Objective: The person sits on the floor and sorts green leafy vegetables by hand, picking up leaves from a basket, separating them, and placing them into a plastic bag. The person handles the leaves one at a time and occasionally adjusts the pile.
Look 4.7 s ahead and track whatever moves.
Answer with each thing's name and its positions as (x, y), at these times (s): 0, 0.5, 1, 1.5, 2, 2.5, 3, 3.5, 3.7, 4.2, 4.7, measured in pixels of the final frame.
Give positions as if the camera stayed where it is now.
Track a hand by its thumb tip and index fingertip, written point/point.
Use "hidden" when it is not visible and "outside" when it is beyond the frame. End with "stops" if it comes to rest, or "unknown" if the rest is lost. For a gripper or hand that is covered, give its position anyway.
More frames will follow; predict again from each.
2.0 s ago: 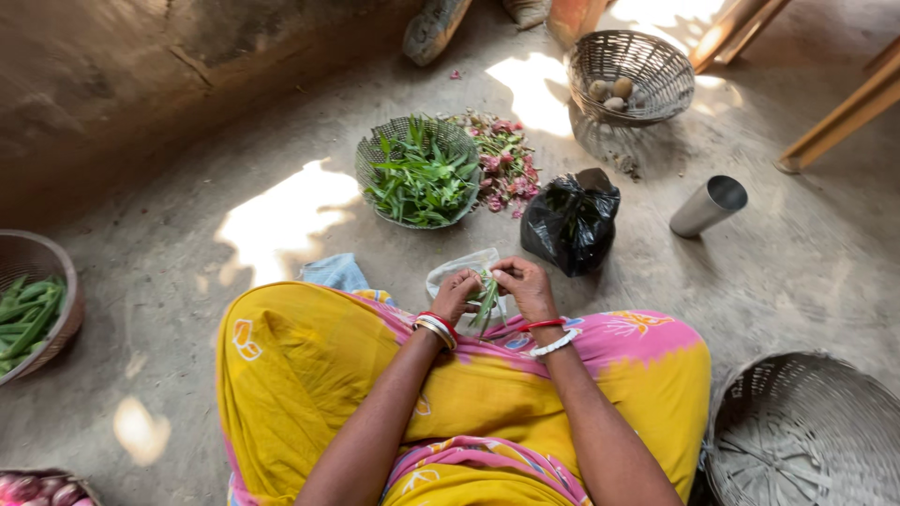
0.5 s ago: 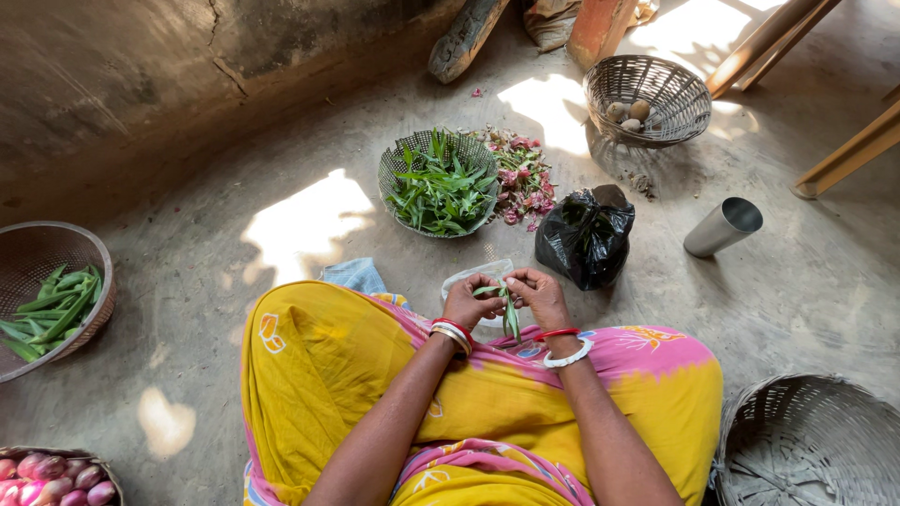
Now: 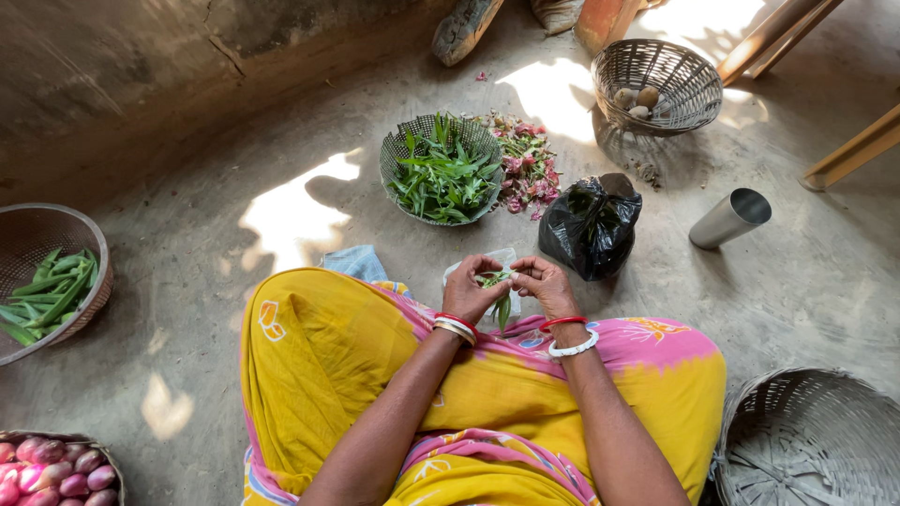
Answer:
left hand: (509, 283)/(495, 269) (508, 295)/(498, 283) (500, 280)/(499, 280) (497, 278)/(493, 270) (498, 281)/(496, 276) (497, 283)/(495, 278) (496, 276)/(496, 278) (485, 271)/(484, 269) (489, 277)/(487, 268) (496, 280)/(494, 276) (495, 282)/(495, 275)

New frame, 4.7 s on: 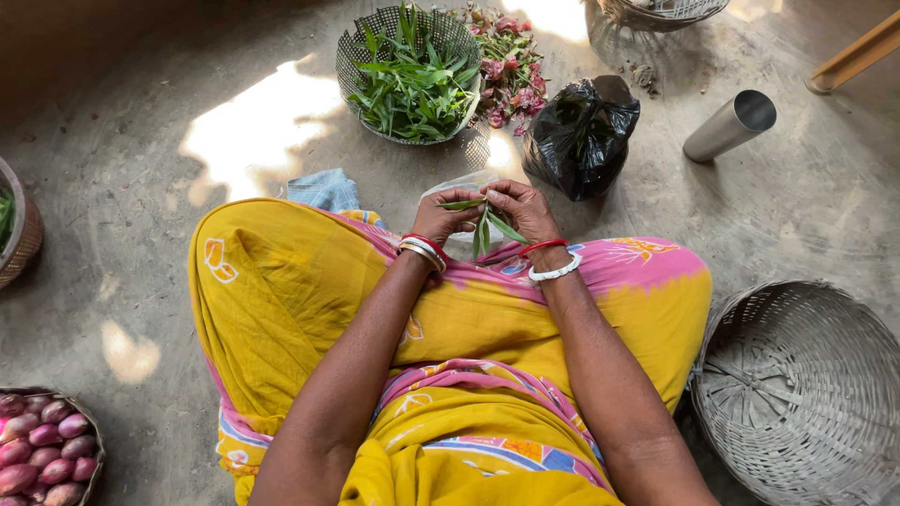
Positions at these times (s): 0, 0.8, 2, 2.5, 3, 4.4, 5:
green leafy sprig: (484, 219) (474, 216) (476, 206) (476, 206) (471, 204) (489, 197) (489, 200)
left hand: (479, 208)/(478, 200) (474, 204)/(477, 199) (471, 200)/(467, 197) (471, 198)/(470, 192) (462, 179)/(448, 156) (478, 202)/(473, 191) (476, 203)/(470, 198)
right hand: (492, 193)/(487, 189) (490, 193)/(484, 190) (474, 210)/(476, 173) (486, 201)/(483, 180) (485, 200)/(484, 178) (485, 201)/(483, 187) (480, 203)/(479, 194)

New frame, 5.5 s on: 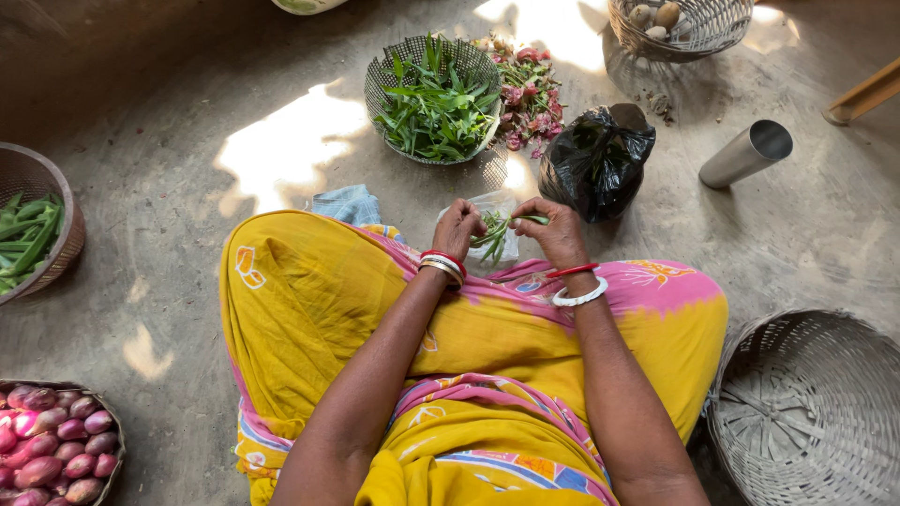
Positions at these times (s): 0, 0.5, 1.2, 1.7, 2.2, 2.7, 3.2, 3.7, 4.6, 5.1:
green leafy sprig: (503, 231) (522, 229) (504, 235) (501, 235) (504, 235) (509, 237) (500, 231) stops
left hand: (477, 209)/(478, 214) (484, 219)/(479, 215) (501, 225)/(499, 221) (499, 226)/(498, 221) (498, 224)/(498, 216) (494, 222)/(495, 215) (493, 219)/(489, 214) (496, 221)/(490, 209) (501, 228)/(496, 219) (501, 230)/(498, 222)
right hand: (514, 223)/(513, 215) (533, 219)/(530, 212) (518, 218)/(516, 212) (516, 220)/(513, 212) (512, 221)/(511, 214) (507, 227)/(508, 216) (504, 227)/(507, 207) (498, 227)/(499, 220) (507, 226)/(505, 224) (507, 226)/(508, 227)

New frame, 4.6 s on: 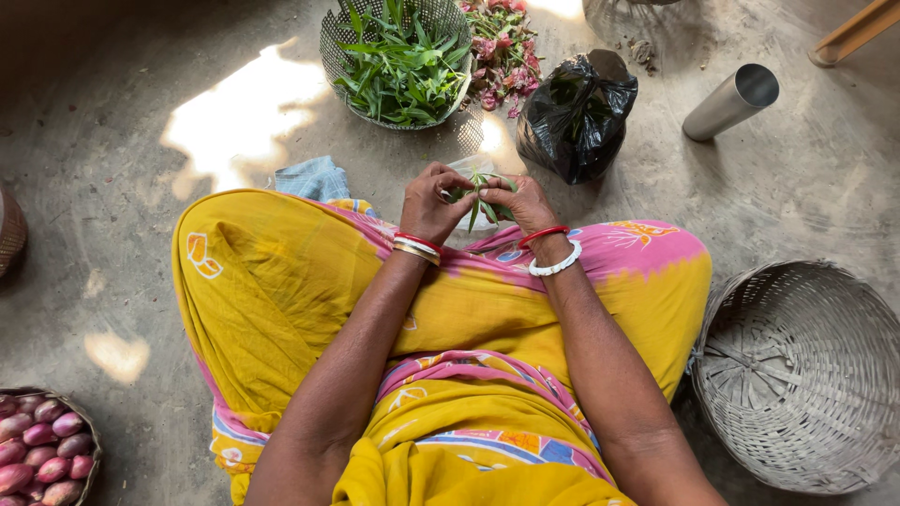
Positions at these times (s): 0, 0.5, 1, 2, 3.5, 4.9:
left hand: (476, 195)/(471, 186) (476, 198)/(473, 190) (473, 197)/(469, 192) (471, 211)/(467, 206) (475, 195)/(471, 184) (468, 190)/(468, 185)

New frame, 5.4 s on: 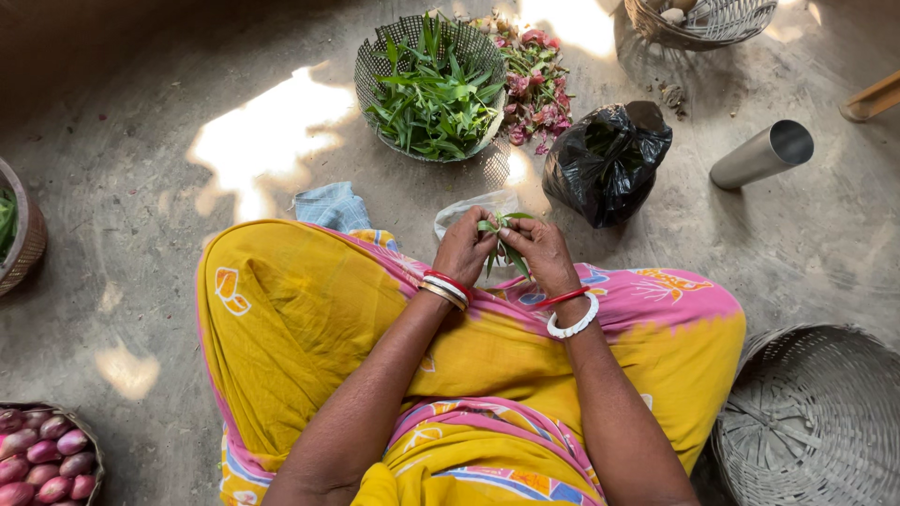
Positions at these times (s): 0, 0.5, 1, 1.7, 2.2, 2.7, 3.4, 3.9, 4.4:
left hand: (496, 233)/(490, 229) (483, 215)/(485, 221) (495, 215)/(494, 213) (497, 231)/(491, 222) (492, 231)/(493, 222) (498, 237)/(497, 224) (496, 234)/(495, 223) (496, 232)/(492, 224) (478, 215)/(478, 220)

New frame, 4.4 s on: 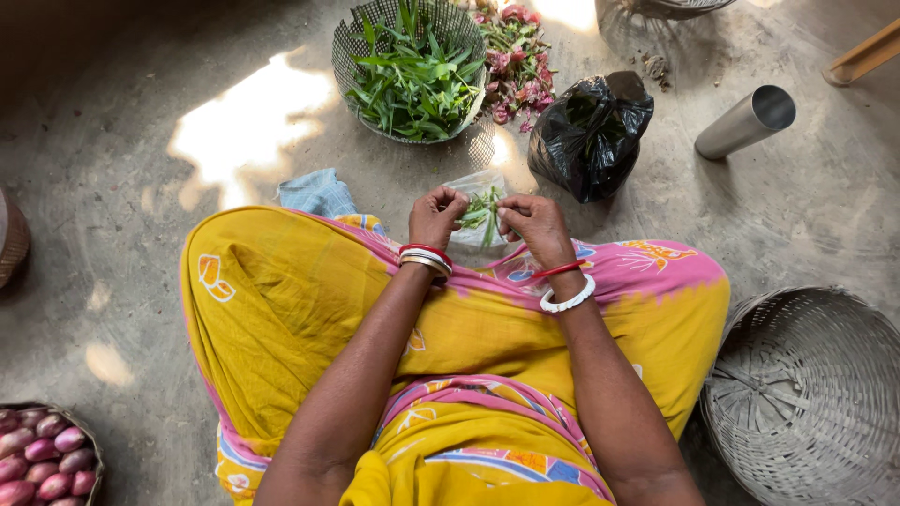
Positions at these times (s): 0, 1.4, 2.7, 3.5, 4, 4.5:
left hand: (464, 196)/(464, 201) (479, 202)/(478, 198) (439, 139)/(435, 120) (491, 206)/(495, 199) stops
right hand: (501, 211)/(495, 209) (500, 209)/(500, 218) (519, 194)/(513, 187) (593, 124)/(591, 120) (610, 147)/(610, 144) (625, 138)/(628, 133)

